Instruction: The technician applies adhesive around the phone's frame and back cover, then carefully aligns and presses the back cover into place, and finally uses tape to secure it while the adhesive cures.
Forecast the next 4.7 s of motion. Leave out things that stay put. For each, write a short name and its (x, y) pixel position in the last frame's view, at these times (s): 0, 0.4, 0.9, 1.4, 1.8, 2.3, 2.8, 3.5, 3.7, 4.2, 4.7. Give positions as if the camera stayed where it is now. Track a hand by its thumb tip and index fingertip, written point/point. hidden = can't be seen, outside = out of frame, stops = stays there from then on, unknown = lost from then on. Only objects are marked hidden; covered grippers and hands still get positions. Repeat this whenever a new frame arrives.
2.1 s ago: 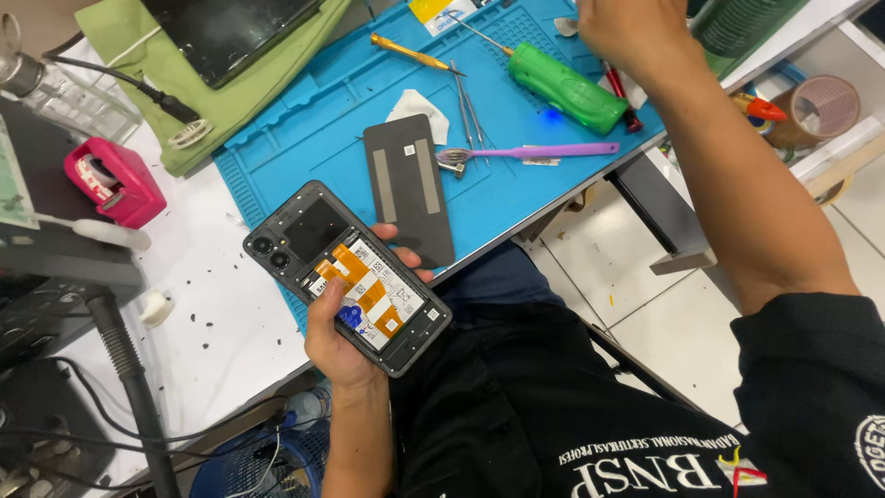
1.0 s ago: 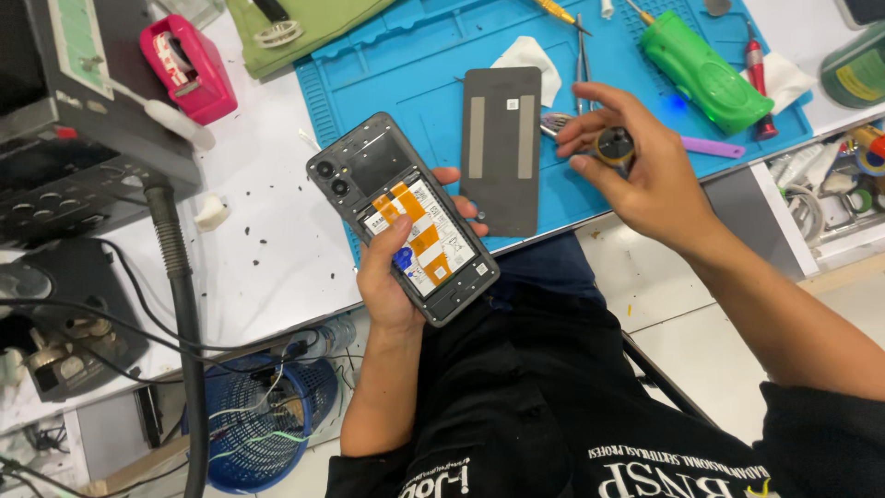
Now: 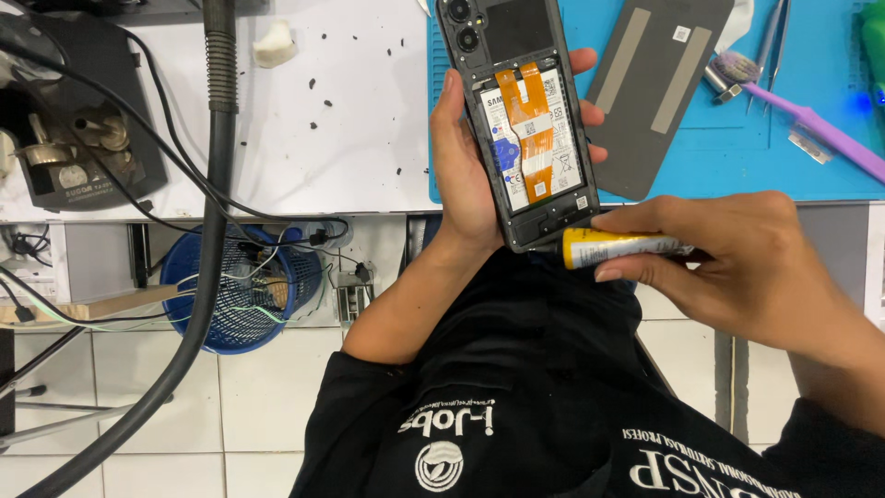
yellow and silver glue tube: (617, 248) (607, 247) (611, 247) (626, 243) (635, 241) (718, 191) (669, 199) (623, 207) (611, 212) (618, 209) (630, 209)
right hand: (610, 277)/(602, 223) (594, 275)/(587, 224) (596, 270)/(593, 227) (608, 263)/(605, 225) (617, 256)/(615, 221) (702, 197)/(684, 158) (677, 173)/(651, 180) (640, 176)/(632, 182) (633, 179)/(624, 186) (658, 182)/(637, 186) (661, 178)/(648, 183)

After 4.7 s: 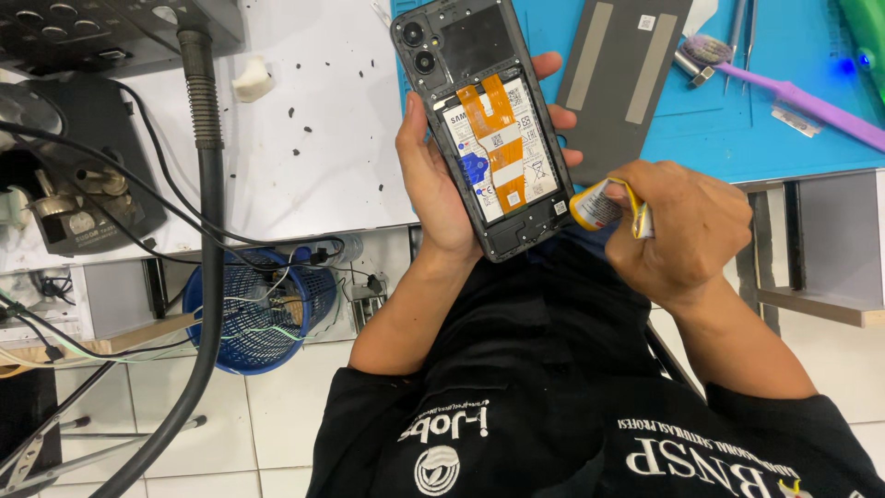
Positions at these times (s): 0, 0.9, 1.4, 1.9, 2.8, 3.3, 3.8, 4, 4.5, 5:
black smartphone body: (484, 127) (491, 128) (502, 129) (510, 133) (517, 140) (522, 146) (529, 153) (532, 155) (536, 159) (538, 159)
yellow and silver glue tube: (608, 205) (627, 187) (622, 159) (614, 121) (625, 32) outside outside outside outside outside
left hand: (413, 96)/(527, 53) (421, 94)/(538, 54) (435, 92)/(547, 56) (443, 90)/(560, 66) (457, 90)/(574, 72) (464, 91)/(584, 75) (476, 94)/(594, 87) (480, 95)/(597, 91) (485, 97)/(599, 100) (488, 99)/(599, 102)
right hand: (637, 171)/(624, 177) (645, 157)/(641, 164) (639, 126)/(638, 129) (647, 90)/(634, 93) (694, 18)/(648, 2) outside outside outside outside outside

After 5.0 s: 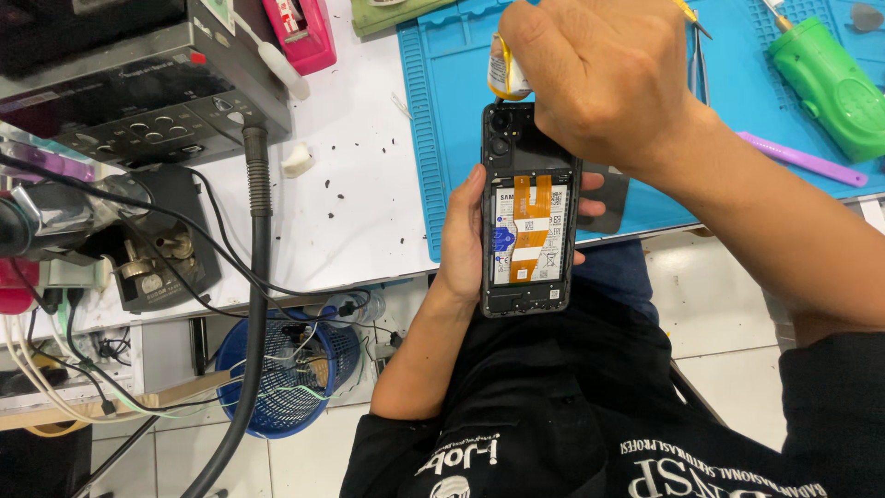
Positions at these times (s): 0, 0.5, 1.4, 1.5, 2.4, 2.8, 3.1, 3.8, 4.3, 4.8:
yellow and silver glue tube: (507, 66) (500, 86) (499, 141) (499, 148) (497, 198) (495, 225) (495, 241) (491, 290) (492, 306) (545, 304)
left hand: (484, 165)/(575, 161) (484, 164)/(573, 161) (477, 164)/(546, 163) (476, 163)/(545, 163) (475, 163)/(524, 176) (475, 162)/(521, 154) (476, 161)/(527, 153) (471, 158)/(570, 165) (473, 158)/(569, 160) (466, 158)/(565, 148)
right hand: (556, 15)/(525, 47) (545, 40)/(515, 61) (523, 100)/(513, 113) (518, 109)/(509, 119) (502, 184)/(505, 165) (513, 185)/(506, 196) (514, 207)/(505, 212) (491, 266)/(501, 261) (492, 285)/(500, 277) (547, 306)/(556, 282)

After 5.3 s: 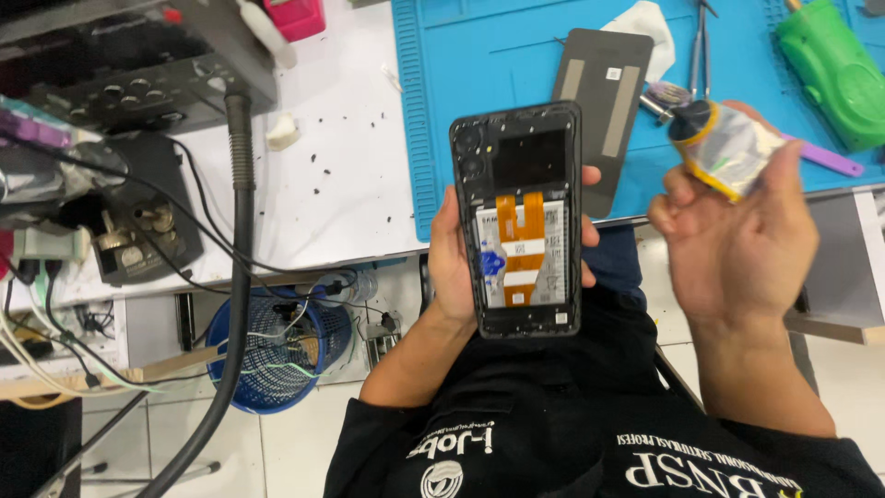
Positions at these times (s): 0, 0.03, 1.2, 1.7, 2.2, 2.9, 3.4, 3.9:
black smartphone body: (520, 221) (522, 230) (557, 281) (613, 276) (613, 270) (599, 291) (599, 296) (599, 299)
yellow and silver glue tube: (719, 145) (706, 147) (584, 217) (608, 241) (605, 241) (599, 248) stops
left hand: (451, 183)/(571, 155) (454, 191)/(578, 160) (520, 259)/(597, 201) (556, 298)/(631, 246) (556, 288)/(633, 245) (552, 306)/(628, 252) (551, 314)/(628, 259) (550, 317)/(628, 260)
right hand: (795, 144)/(728, 112) (775, 146)/(720, 110) unknown

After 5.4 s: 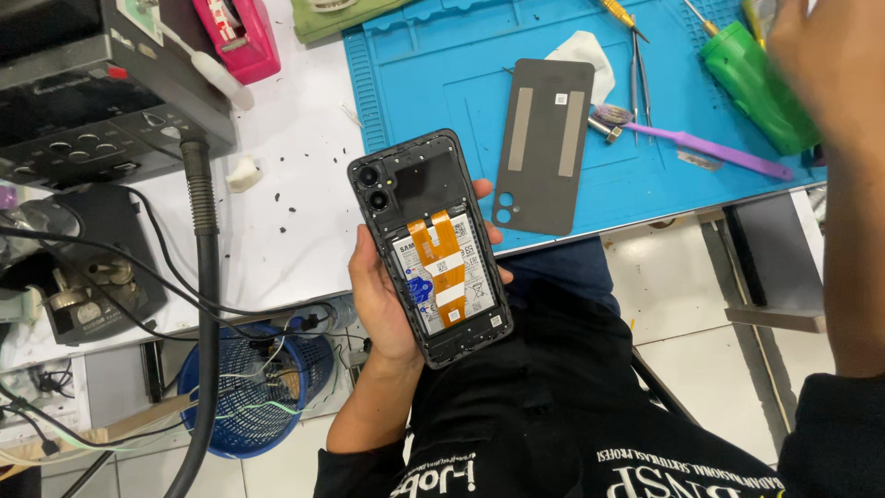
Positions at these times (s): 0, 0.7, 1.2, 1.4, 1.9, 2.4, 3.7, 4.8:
black smartphone body: (430, 249) (408, 280) (442, 283) (445, 286) (434, 283) (361, 264) (449, 266) (450, 245)
dark phone back cover: (545, 145) (596, 149) (566, 160) (568, 194) (563, 184) (669, 42) (563, 217) (648, 169)
yellow and silver glue tube: (759, 19) (778, 29) stops
left hand: (364, 226)/(460, 177) (337, 262)/(443, 193) (380, 247)/(485, 234) (384, 260)/(481, 249) (372, 264)/(476, 251) (290, 260)/(367, 174) (387, 216)/(492, 210) (379, 218)/(480, 168)
right hand: outside/(813, 5) (635, 92)/(645, 72) (624, 139)/(638, 61) (632, 113)/(639, 128) (636, 121)/(621, 126) (743, 78)/(811, 18) (632, 217)/(562, 177) (716, 165)/(635, 134)

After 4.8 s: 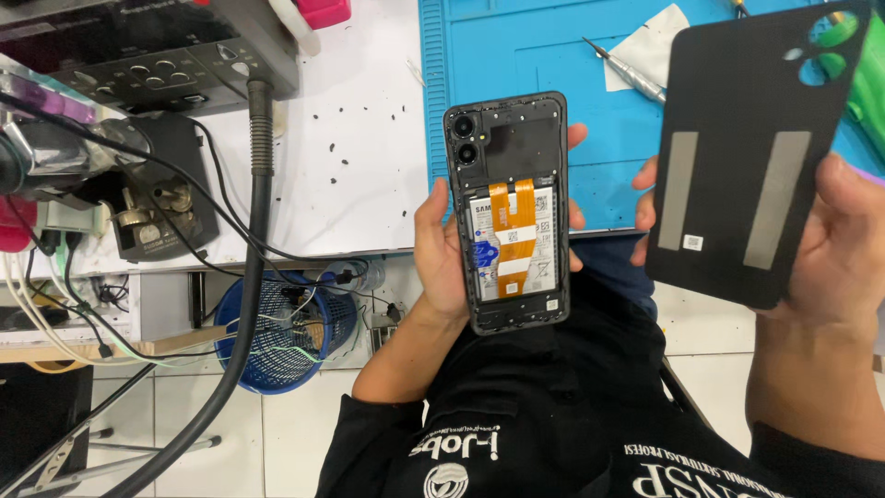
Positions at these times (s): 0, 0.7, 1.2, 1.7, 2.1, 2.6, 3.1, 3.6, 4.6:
black smartphone body: (510, 213) (555, 195) (562, 198) (558, 202) (584, 249) (612, 264) (559, 149) (564, 131) (557, 119)
dark phone back cover: (750, 159) (562, 195) (562, 195) (558, 199) (584, 249) (612, 264) (559, 149) (564, 131) (557, 119)
left hand: (443, 174)/(556, 136) (497, 209)/(572, 144) (506, 217)/(573, 138) (505, 223)/(575, 145) (509, 227)/(609, 201) (580, 268)/(590, 233) (542, 147)/(548, 125) (550, 191)/(561, 147) (573, 237)/(563, 167)
right hand: (835, 164)/(739, 120) (537, 262)/(548, 174) (536, 254)/(544, 172) (525, 267)/(540, 176) (640, 165)/(630, 107) (660, 181)/(632, 177) (619, 199)/(598, 176) (648, 209)/(607, 168) (641, 220)/(610, 181)

